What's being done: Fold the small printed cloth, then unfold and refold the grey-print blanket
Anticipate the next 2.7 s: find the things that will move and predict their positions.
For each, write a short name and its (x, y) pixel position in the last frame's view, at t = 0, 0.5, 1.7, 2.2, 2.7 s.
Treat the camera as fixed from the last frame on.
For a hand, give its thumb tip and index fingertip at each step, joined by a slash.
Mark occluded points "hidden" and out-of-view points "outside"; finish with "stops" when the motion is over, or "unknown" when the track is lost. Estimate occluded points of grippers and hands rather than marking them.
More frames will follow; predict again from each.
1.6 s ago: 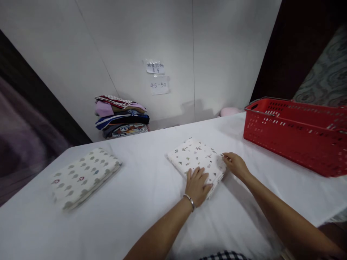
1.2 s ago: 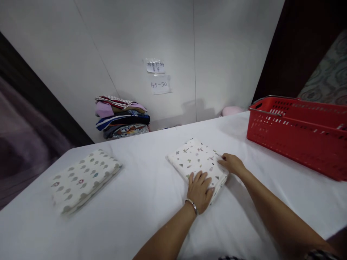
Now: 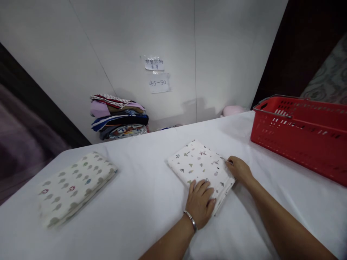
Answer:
small white cloth with tiny animal print: (201, 170) (201, 172) (203, 173) (208, 181) (206, 185)
left hand: (214, 200)/(216, 192) (214, 201)/(216, 192) (213, 216)/(213, 200) (191, 195)/(185, 181) (183, 197)/(177, 179)
right hand: (228, 162)/(228, 164) (217, 157)/(219, 159) (215, 160)/(219, 163) (221, 171)/(225, 173) (219, 172)/(216, 177)

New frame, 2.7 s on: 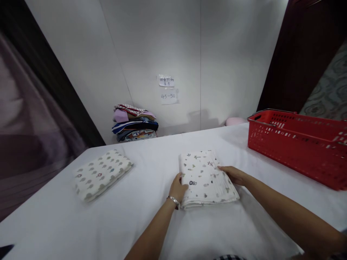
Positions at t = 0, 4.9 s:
white blanket with grey mushroom print: (102, 174) (139, 173)
left hand: (187, 186)/(182, 173) (143, 186)/(142, 182)

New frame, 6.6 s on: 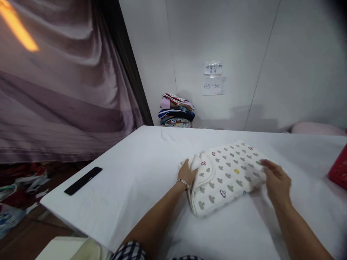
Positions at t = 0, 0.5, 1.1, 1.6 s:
left hand: (197, 172)/(190, 161) (217, 177)/(210, 162) (219, 180)/(217, 169) (217, 181)/(220, 171)

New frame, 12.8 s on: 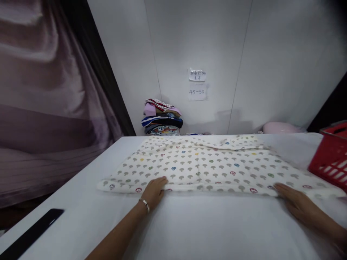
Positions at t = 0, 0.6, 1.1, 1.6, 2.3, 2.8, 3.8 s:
white blanket with grey mushroom print: (205, 167) (200, 202) (193, 199) (196, 199) (195, 205) (208, 214) (201, 213)
left hand: (160, 192)/(169, 183) (129, 234)/(139, 215) (188, 229)/(190, 221) (233, 222)/(232, 218) (235, 231)/(233, 227) (246, 226)/(242, 218) (248, 236)/(245, 233)

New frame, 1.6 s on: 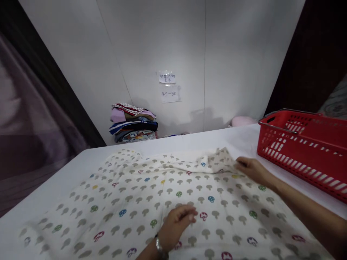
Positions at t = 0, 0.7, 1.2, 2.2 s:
white blanket with grey mushroom print: (165, 202) (166, 208) (171, 215) (163, 215)
left hand: (194, 215)/(196, 211) (196, 222)/(198, 219) (202, 215)/(203, 208) (202, 224)/(202, 222)
right hand: (236, 167)/(237, 172) (226, 173)/(224, 169) (227, 176)/(220, 172) (221, 245)/(212, 237)

